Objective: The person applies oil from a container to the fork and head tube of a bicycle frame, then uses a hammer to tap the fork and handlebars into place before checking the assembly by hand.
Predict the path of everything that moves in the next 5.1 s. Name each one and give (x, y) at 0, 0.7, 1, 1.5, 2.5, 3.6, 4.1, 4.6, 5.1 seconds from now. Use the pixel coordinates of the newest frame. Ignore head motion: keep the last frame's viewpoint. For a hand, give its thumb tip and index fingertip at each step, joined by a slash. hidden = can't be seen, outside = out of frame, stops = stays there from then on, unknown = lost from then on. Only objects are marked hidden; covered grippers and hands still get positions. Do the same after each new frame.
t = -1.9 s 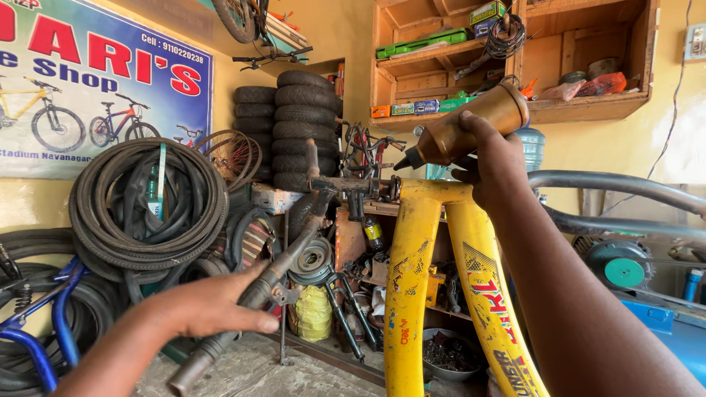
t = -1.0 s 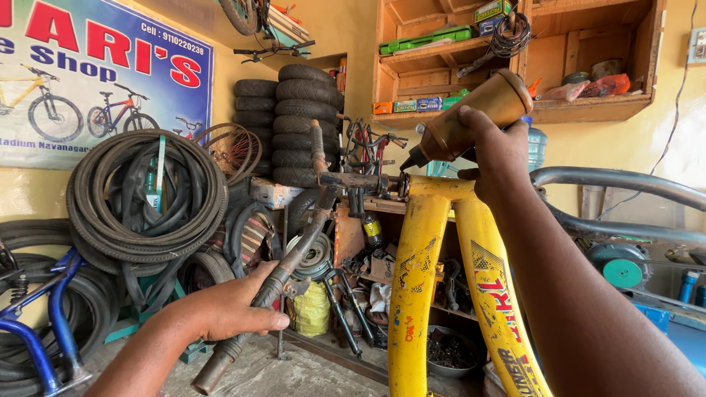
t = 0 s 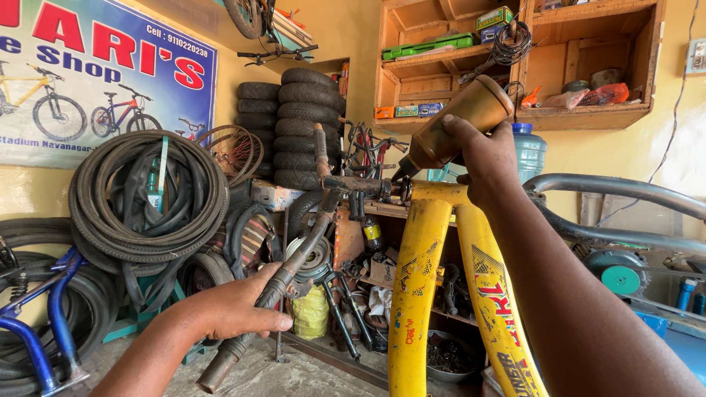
brown oil bottle with black nozzle: (459, 124) (478, 125) (504, 117) (612, 130) (629, 112) (595, 126) stops
rusty bicycle handlebar: (331, 201) (327, 200) (330, 197) (316, 190) (297, 193) (303, 201) stops
dark grey bicycle fork: (601, 205) (604, 204) (612, 206) (572, 208) (648, 218) (658, 219) (662, 219) stops
left hand: (289, 324)/(278, 264) (288, 324)/(278, 263) (286, 322)/(284, 265) (350, 228)/(338, 174) (326, 162)/(307, 188) (341, 171)/(329, 185) (343, 168)/(329, 183) (341, 169)/(327, 182) (344, 170)/(332, 186)
right hand: (450, 122)/(478, 119) (470, 121)/(493, 123) (499, 113)/(520, 119) (613, 120)/(630, 135) (624, 105)/(642, 112) (581, 120)/(616, 122) (581, 121)/(610, 123) (585, 123)/(613, 121) (589, 124)/(613, 120)

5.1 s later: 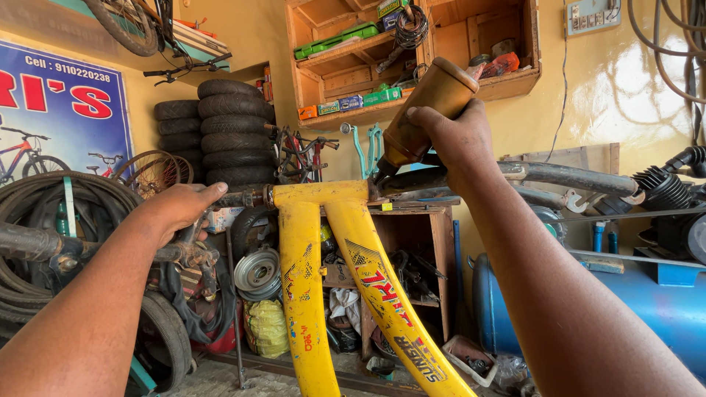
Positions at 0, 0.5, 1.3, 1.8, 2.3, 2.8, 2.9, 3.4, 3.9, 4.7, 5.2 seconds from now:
brown oil bottle with black nozzle: (427, 112) (429, 114) (445, 115) (440, 119) (439, 129) (448, 109) (444, 103) (436, 97) (450, 115) (436, 103) (455, 110)
rusty bicycle handlebar: (192, 223) (193, 223) (205, 202) (208, 206) (199, 203) (196, 214) (195, 217) (196, 222) (218, 217) (216, 198) (214, 209)
dark grey bicycle fork: (515, 182) (515, 184) (513, 183) (508, 186) (505, 186) (507, 185) (504, 188) (503, 183) (507, 193) (496, 173) (505, 184)
left hand: (223, 185)/(222, 202) (225, 185)/(224, 205) (218, 197)/(200, 190) (223, 205)/(206, 194) (203, 197)/(180, 186) (147, 330)/(168, 247) (126, 325)/(165, 253) (105, 230)/(137, 226) (178, 279)/(169, 260) (217, 258)/(204, 243) (240, 170)/(222, 182)
right hand: (414, 111)/(442, 103) (413, 113)/(447, 105) (433, 108)/(462, 108) (425, 116)/(455, 116) (436, 118)/(455, 127) (441, 106)/(465, 107) (437, 101)/(465, 99) (427, 94)/(461, 83) (448, 110)/(476, 108) (446, 100)/(439, 96) (465, 109)/(457, 104)

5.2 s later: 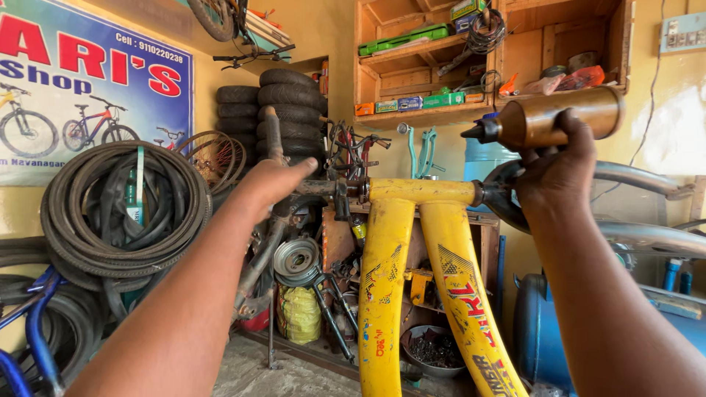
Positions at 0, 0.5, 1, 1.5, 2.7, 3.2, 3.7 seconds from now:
brown oil bottle with black nozzle: (554, 119) (578, 114) (653, 118) (548, 112) (543, 122) (544, 122) (467, 107)
rusty bicycle handlebar: (281, 196) (283, 192) (282, 172) (279, 173) (282, 175) (283, 176) (289, 172)
dark grey bicycle fork: (601, 204) (619, 201) (578, 196) (604, 196) (601, 197) (601, 199) (574, 195)
left hand: (314, 160)/(289, 171) (306, 174)/(291, 156) (279, 141)/(234, 108) (272, 141)/(228, 113) (277, 143)/(247, 116) (279, 146)/(254, 122) (301, 166)/(256, 133)
right hand: (570, 118)/(554, 113) (586, 106)/(575, 106) (631, 120)/(675, 123) (526, 107)/(566, 106) (527, 119)/(565, 120) (528, 120)/(570, 119) (470, 103)/(490, 99)

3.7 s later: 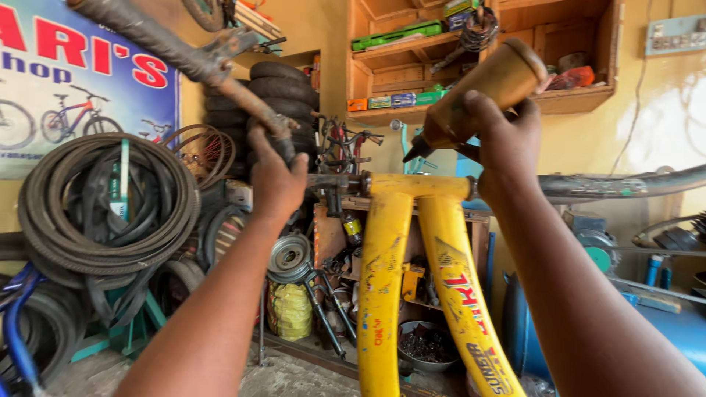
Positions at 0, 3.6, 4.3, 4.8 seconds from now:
brown oil bottle with black nozzle: (482, 96) outside stops
rusty bicycle handlebar: (289, 163) hidden (251, 185) (275, 166)
dark grey bicycle fork: (574, 187) hidden (619, 196) (583, 178)
right hand: (476, 94)/(494, 91) outside (507, 233)/(543, 177) (498, 229)/(525, 192)

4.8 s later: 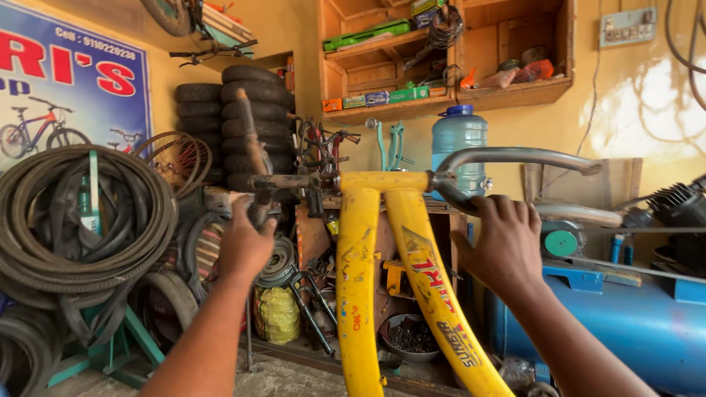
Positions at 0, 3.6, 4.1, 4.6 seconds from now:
right hand: (456, 228)/(475, 196) outside outside outside

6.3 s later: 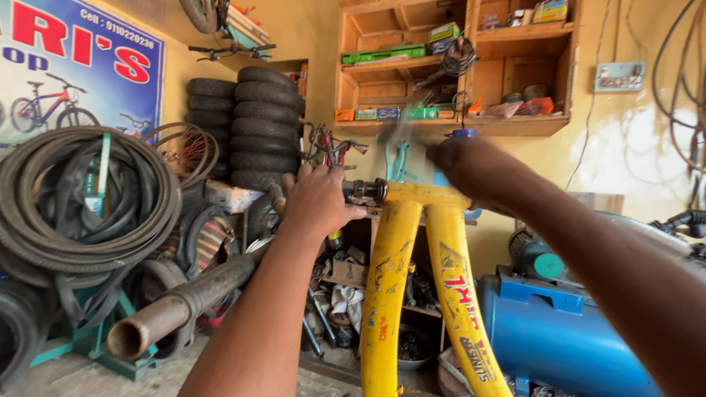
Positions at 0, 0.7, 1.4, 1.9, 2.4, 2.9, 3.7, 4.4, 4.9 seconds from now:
rusty bicycle handlebar: (278, 205) (276, 211) (285, 202) (278, 221) (280, 207) (282, 206) (278, 205) (296, 192) (296, 184)
dark grey bicycle fork: (618, 226) (564, 216) (571, 217) (566, 220) (595, 221) (577, 218) (575, 219) (559, 212) (564, 203)
metal claw hammer: (417, 141) (434, 182) (439, 185) (425, 186) (446, 115) (420, 156) (456, 252) (516, 239) (542, 249)
left hand: (363, 214)/(338, 176) (343, 223)/(336, 183) (339, 220)/(336, 183) (350, 222)/(337, 181) (355, 215)/(335, 177) (354, 218)/(338, 175) (333, 215)/(331, 189) (310, 139)/(293, 147) (314, 171)/(303, 151)
right hand: (437, 131)/(431, 125) (438, 209)/(441, 170) (432, 217)/(430, 181) (420, 215)/(419, 195) (448, 123)/(447, 95) (427, 175)/(415, 156) (441, 273)/(451, 265) (515, 236)/(531, 234) (521, 242)/(534, 223)

